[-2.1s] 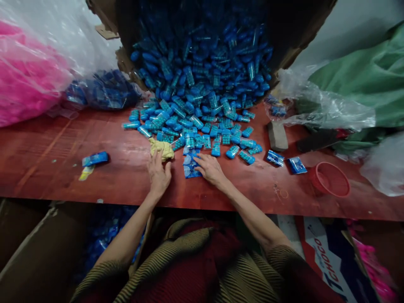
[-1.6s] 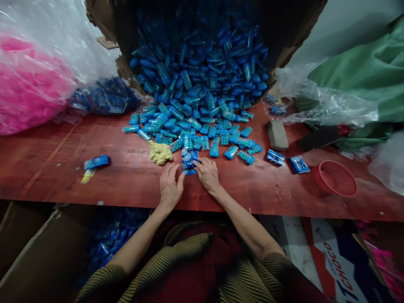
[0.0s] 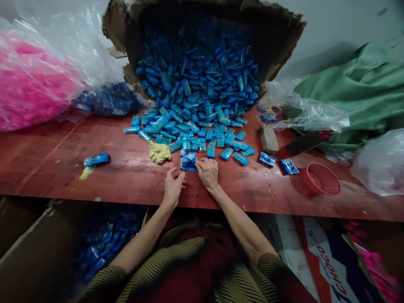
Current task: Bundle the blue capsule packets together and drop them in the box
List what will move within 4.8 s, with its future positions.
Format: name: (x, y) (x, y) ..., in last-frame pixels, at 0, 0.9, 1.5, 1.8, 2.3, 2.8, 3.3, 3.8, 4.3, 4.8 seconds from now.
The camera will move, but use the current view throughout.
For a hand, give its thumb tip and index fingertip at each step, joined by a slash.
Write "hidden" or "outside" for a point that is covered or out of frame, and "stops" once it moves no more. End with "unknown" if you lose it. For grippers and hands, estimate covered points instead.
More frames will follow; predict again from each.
blue capsule packet: (211, 151) (211, 151) (211, 151) (211, 148) (213, 164) (211, 174) (213, 174) (214, 170) stops
blue printed wrapper sleeve: (188, 167) (189, 171) (193, 173) (190, 178) (191, 177) (189, 177) (191, 176) (197, 177) stops
left hand: (185, 171)/(179, 167) (194, 172)/(191, 171) (192, 173)/(190, 174) (187, 173)/(186, 179) (186, 177)/(188, 181) (184, 176)/(187, 181) (184, 177)/(189, 181) (194, 179)/(194, 179) (195, 179)/(192, 181) (189, 178)/(190, 183)
right hand: (195, 163)/(194, 163) (195, 169)/(195, 174) (199, 166)/(200, 176) (206, 150)/(209, 148) (213, 171)/(211, 162) (213, 172)/(215, 168) (216, 172)/(216, 169) (206, 174)/(207, 164) (198, 173)/(200, 166) (209, 170)/(209, 162)

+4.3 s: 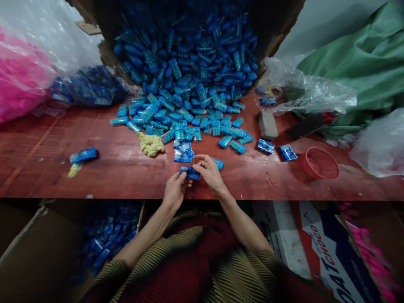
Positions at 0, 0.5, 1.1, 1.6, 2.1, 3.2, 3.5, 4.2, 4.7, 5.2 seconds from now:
blue capsule packet: (217, 163) (210, 161) (214, 161) (208, 169) (207, 169) (207, 172) stops
left hand: (189, 172)/(187, 173) (183, 170)/(184, 175) (179, 170)/(183, 173) (181, 169)/(184, 173) (180, 169)/(183, 171) (186, 167)/(184, 167) stops
right hand: (192, 164)/(194, 157) (204, 161)/(203, 153) (212, 163)/(213, 159) (207, 170)/(207, 163) (206, 172)/(206, 163) (207, 175)/(206, 167) stops

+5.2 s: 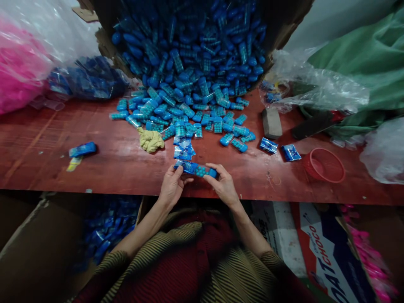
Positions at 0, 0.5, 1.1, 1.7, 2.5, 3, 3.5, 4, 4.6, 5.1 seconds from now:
blue capsule packet: (205, 172) (205, 171) (211, 169) (206, 174) (204, 175) (196, 178) (194, 173) (194, 167) (192, 170) (195, 167)
blue printed wrapper sleeve: (186, 167) (186, 167) (187, 166) (187, 168) (189, 169) (182, 169) (185, 167) (190, 160) stops
left hand: (185, 166)/(184, 165) (185, 165)/(183, 164) (184, 164)/(184, 166) (185, 165)/(184, 166) (186, 166)/(182, 168) (190, 168)/(187, 169) (195, 167)/(192, 169) (195, 165)/(198, 161) (192, 171)/(199, 170) (196, 167)/(201, 171)
right hand: (205, 175)/(204, 165) (206, 175)/(204, 165) (210, 173)/(211, 163) (205, 177)/(206, 169) (203, 178)/(203, 169) (199, 182)/(194, 169) (195, 176)/(197, 171) (191, 178)/(195, 153) (193, 179)/(189, 159) (199, 172)/(192, 160)

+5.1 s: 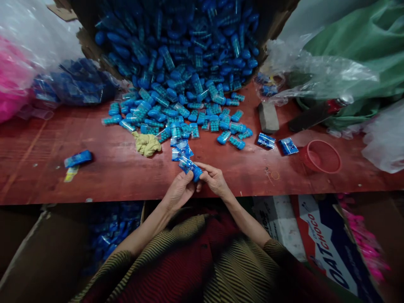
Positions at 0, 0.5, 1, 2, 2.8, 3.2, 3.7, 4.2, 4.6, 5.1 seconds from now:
blue capsule packet: (193, 170) (191, 170) (180, 169) (102, 170) stops
blue printed wrapper sleeve: (187, 166) (185, 168) (175, 167) (100, 172) stops
left hand: (195, 171)/(200, 174) (195, 173)/(200, 176) (179, 168)/(188, 171) (154, 149)/(151, 142) (180, 155)/(179, 156) (179, 160)/(177, 163) (180, 153)/(178, 155) (180, 163)/(176, 164) (181, 153)/(181, 150) (185, 156)/(181, 154)
right hand: (197, 175)/(190, 162) (195, 179)/(189, 163) (193, 181)/(187, 165) (170, 157)/(166, 150) (183, 155)/(181, 147) (183, 146)/(182, 149) (191, 144)/(185, 139) (183, 146)/(181, 148) (195, 143)/(191, 136) (226, 118)/(226, 116)

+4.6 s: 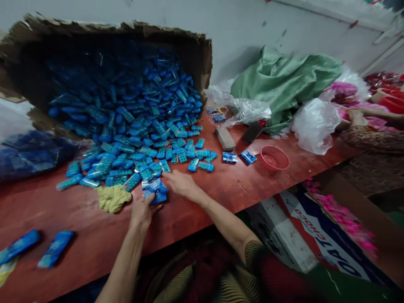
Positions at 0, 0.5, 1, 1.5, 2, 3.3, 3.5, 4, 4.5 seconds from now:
blue capsule packet: (194, 165) (194, 165) (194, 165) (194, 165) (194, 165) (194, 165) (194, 165) (178, 181) (178, 182)
blue printed wrapper sleeve: (156, 196) (157, 199) (165, 208) (165, 207) (165, 213) (165, 218) (167, 217) (162, 213) (161, 211)
left hand: (156, 193)/(155, 190) (159, 196)/(155, 195) (164, 205)/(163, 206) (164, 202)/(163, 199) (159, 209)/(161, 209) (161, 213)/(160, 217) (161, 214)/(159, 221) (156, 209)/(156, 217) (156, 208)/(156, 217)
right hand: (168, 180)/(163, 174) (192, 148)/(192, 146) (164, 206)/(163, 205) (165, 199)/(170, 205) (165, 204)/(173, 213) (159, 209)/(158, 199) (162, 204)/(160, 197) (174, 187)/(171, 178) (176, 188)/(173, 178)

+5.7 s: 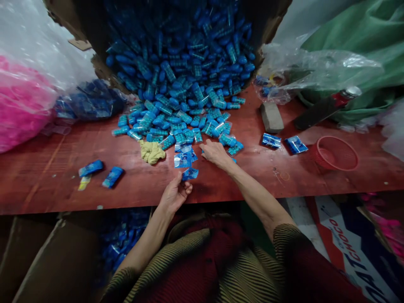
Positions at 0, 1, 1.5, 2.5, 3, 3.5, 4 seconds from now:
blue capsule packet: (205, 151) (206, 167) (201, 173) (196, 175) (196, 176) (197, 176) (133, 173)
blue printed wrapper sleeve: (190, 174) (188, 171) (187, 171) (188, 167) (190, 171) (191, 172) (129, 173)
left hand: (183, 170)/(184, 178) (182, 172)/(184, 173) (181, 168)/(183, 170) (194, 170)/(196, 166) (197, 174)/(201, 171) (200, 174)/(205, 171) (128, 176)/(144, 168)
right hand: (202, 153)/(201, 148) (214, 171)/(212, 158) (204, 180)/(203, 164) (199, 185)/(195, 162) (200, 184)/(196, 162) (200, 183)/(199, 159) (193, 166)/(188, 160)

